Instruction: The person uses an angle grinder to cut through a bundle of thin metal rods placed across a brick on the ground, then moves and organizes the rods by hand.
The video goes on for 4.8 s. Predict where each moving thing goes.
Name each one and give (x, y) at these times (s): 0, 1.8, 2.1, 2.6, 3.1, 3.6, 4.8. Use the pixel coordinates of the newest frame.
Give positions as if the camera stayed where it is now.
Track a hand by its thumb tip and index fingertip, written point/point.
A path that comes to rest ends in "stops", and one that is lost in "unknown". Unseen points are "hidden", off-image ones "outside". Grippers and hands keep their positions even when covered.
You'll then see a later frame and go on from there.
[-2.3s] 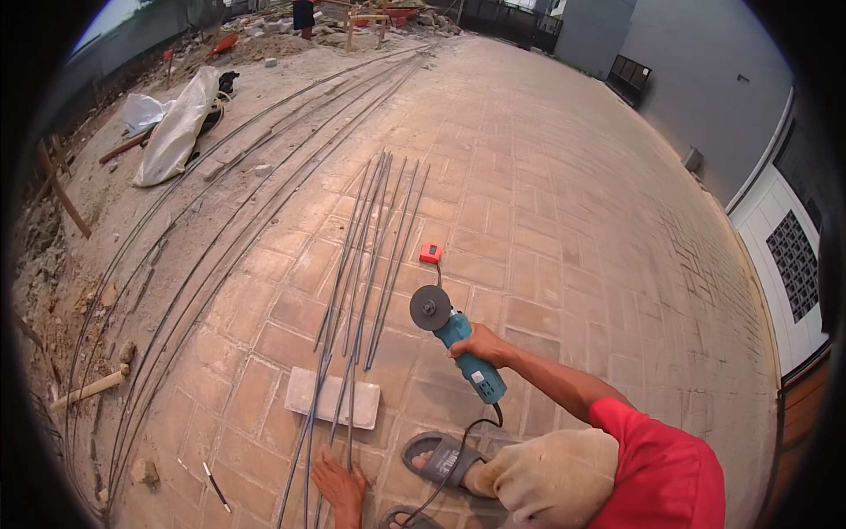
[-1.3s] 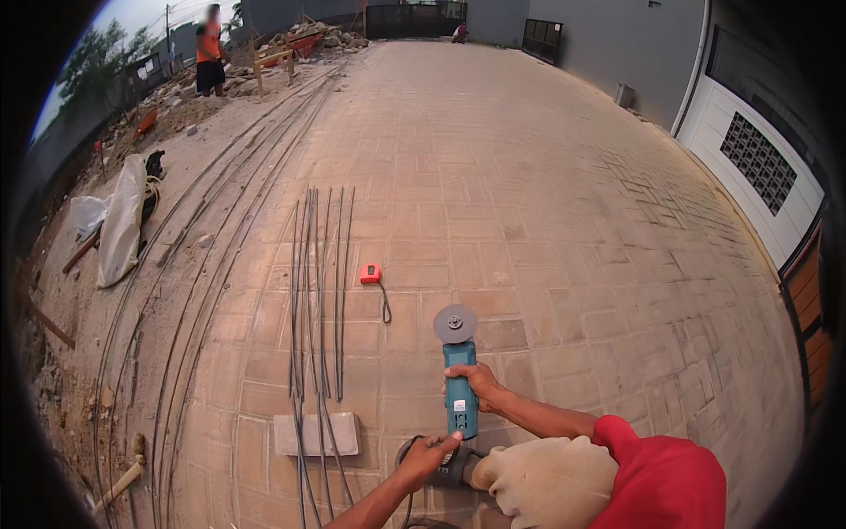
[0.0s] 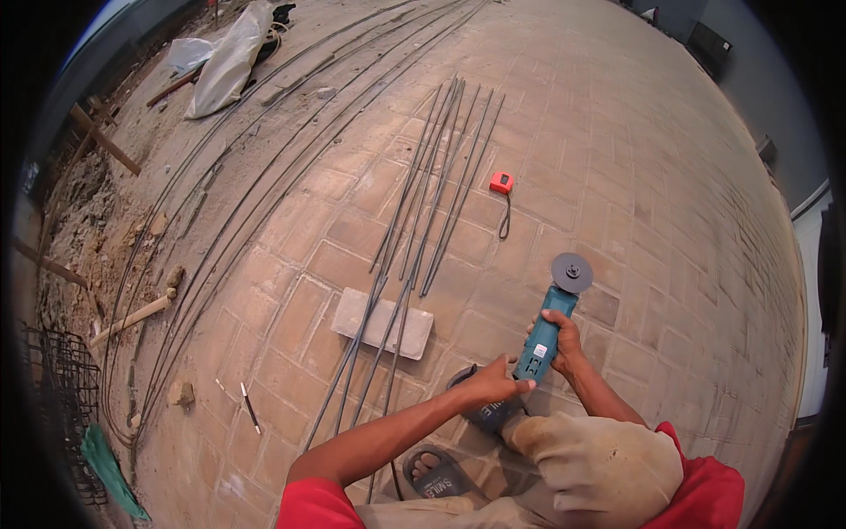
teal angle grinder: (550, 323) (566, 330) (570, 317) stops
bundle of long bent metal rods: (364, 370) (364, 370) (364, 370) (364, 370) (364, 370) (364, 370) (338, 469)
left hand: (531, 384)/(515, 363) (282, 377)/(291, 299) (239, 370)/(249, 303) (268, 377)/(235, 358) (309, 478)/(290, 474) (379, 515)/(325, 510) (347, 489)/(321, 481)
right hand: (545, 313)/(539, 317) (566, 313)/(565, 316) (559, 315)/(559, 317) (541, 326)/(548, 330) (557, 332)/(567, 333) (487, 339)/(477, 292) (367, 395)/(353, 398)

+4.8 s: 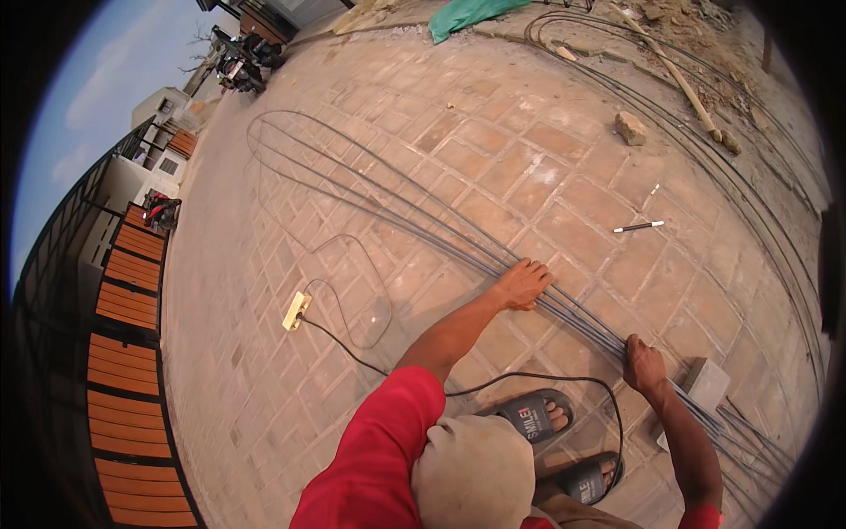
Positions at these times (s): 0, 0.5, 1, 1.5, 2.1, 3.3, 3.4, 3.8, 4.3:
bundle of long bent metal rods: (571, 309) (595, 317) (661, 383) (693, 401) (690, 415) (644, 384) (644, 378) (642, 371) (646, 369)
left hand: (534, 301)/(550, 277) (537, 280)/(544, 271) (534, 297)/(560, 274) (656, 399)/(643, 376) (695, 450)/(687, 427) (620, 381)/(663, 352) (620, 378)/(659, 353) stops
right hand: (632, 361)/(635, 346) (649, 349)/(656, 344) (725, 433)/(731, 433) unknown

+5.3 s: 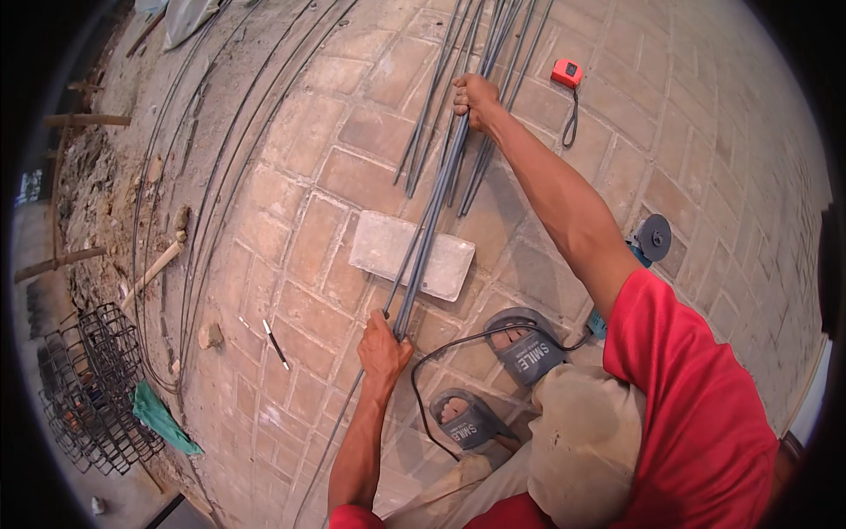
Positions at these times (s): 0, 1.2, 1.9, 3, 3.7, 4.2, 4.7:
teal angle grinder: (629, 264) (629, 264) (629, 264) (622, 255) (601, 227) (603, 235) (559, 206)
bundle of long bent metal rods: (399, 315) (412, 306) (419, 285) (398, 317) (398, 317) (398, 317) (393, 329)
left hand: (400, 336)/(383, 315) (428, 335)/(378, 300) (441, 319)/(391, 277) (613, 337)/(588, 306) (598, 322)/(593, 302) (604, 322)/(600, 305) (451, 315)/(386, 281)
right hand: (459, 78)/(455, 81) (456, 75)/(461, 83) (521, 88)/(534, 86) (610, 269)/(613, 243) (595, 234)/(574, 228) (593, 243)/(590, 229) (563, 226)/(568, 180)

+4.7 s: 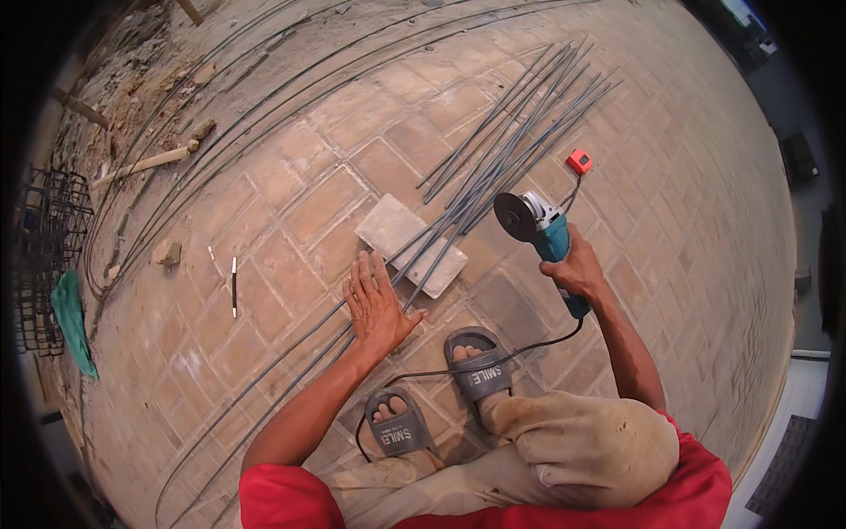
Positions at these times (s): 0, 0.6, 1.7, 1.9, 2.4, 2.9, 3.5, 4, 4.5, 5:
teal angle grinder: (550, 246) (504, 243) (486, 239) (485, 239) (483, 235) (483, 238) (483, 238) (481, 234) (480, 237) (476, 239)
left hand: (426, 314)/(386, 258) (394, 316)/(365, 277) (390, 303)/(381, 288) stops
right hand: (546, 264)/(558, 234) (521, 268)/(530, 229) (514, 260)/(522, 224) (512, 260)/(520, 223) (509, 257)/(519, 220) (510, 256)/(519, 220) (509, 257)/(519, 222) (507, 252)/(518, 218) stops

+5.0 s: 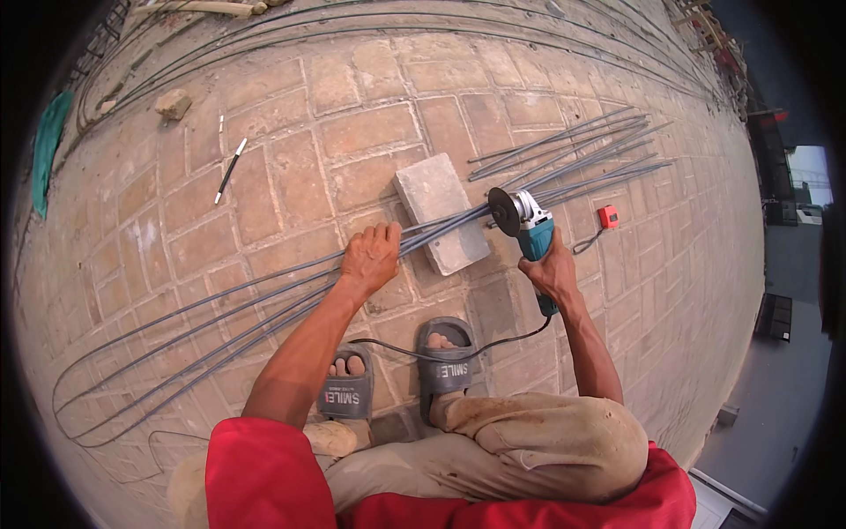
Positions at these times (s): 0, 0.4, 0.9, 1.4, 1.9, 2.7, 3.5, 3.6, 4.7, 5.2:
teal angle grinder: (535, 241) (523, 228) (524, 231) (524, 227) (523, 225) (523, 224) (528, 228) (528, 228) (534, 228) (528, 224)

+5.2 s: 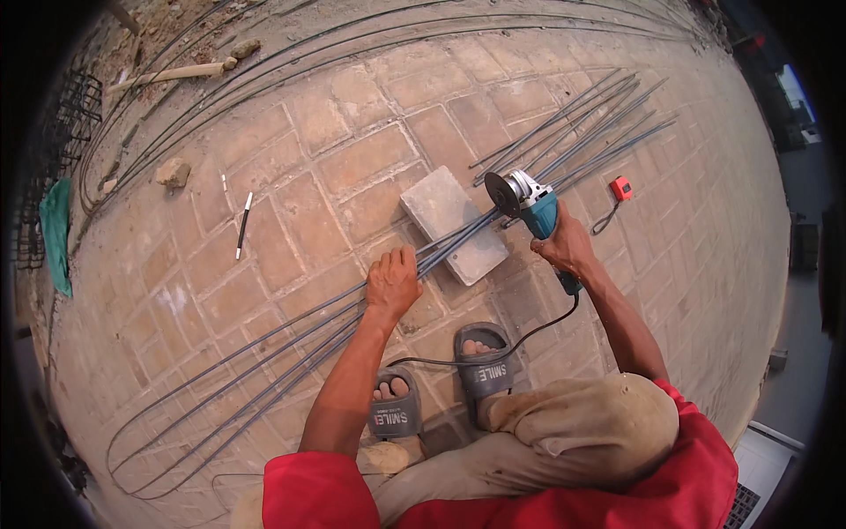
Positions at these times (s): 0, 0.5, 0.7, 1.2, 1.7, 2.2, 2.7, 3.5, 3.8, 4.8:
teal angle grinder: (539, 218) (548, 227) (548, 228) (551, 233) (551, 232) (552, 231) (550, 227) stops

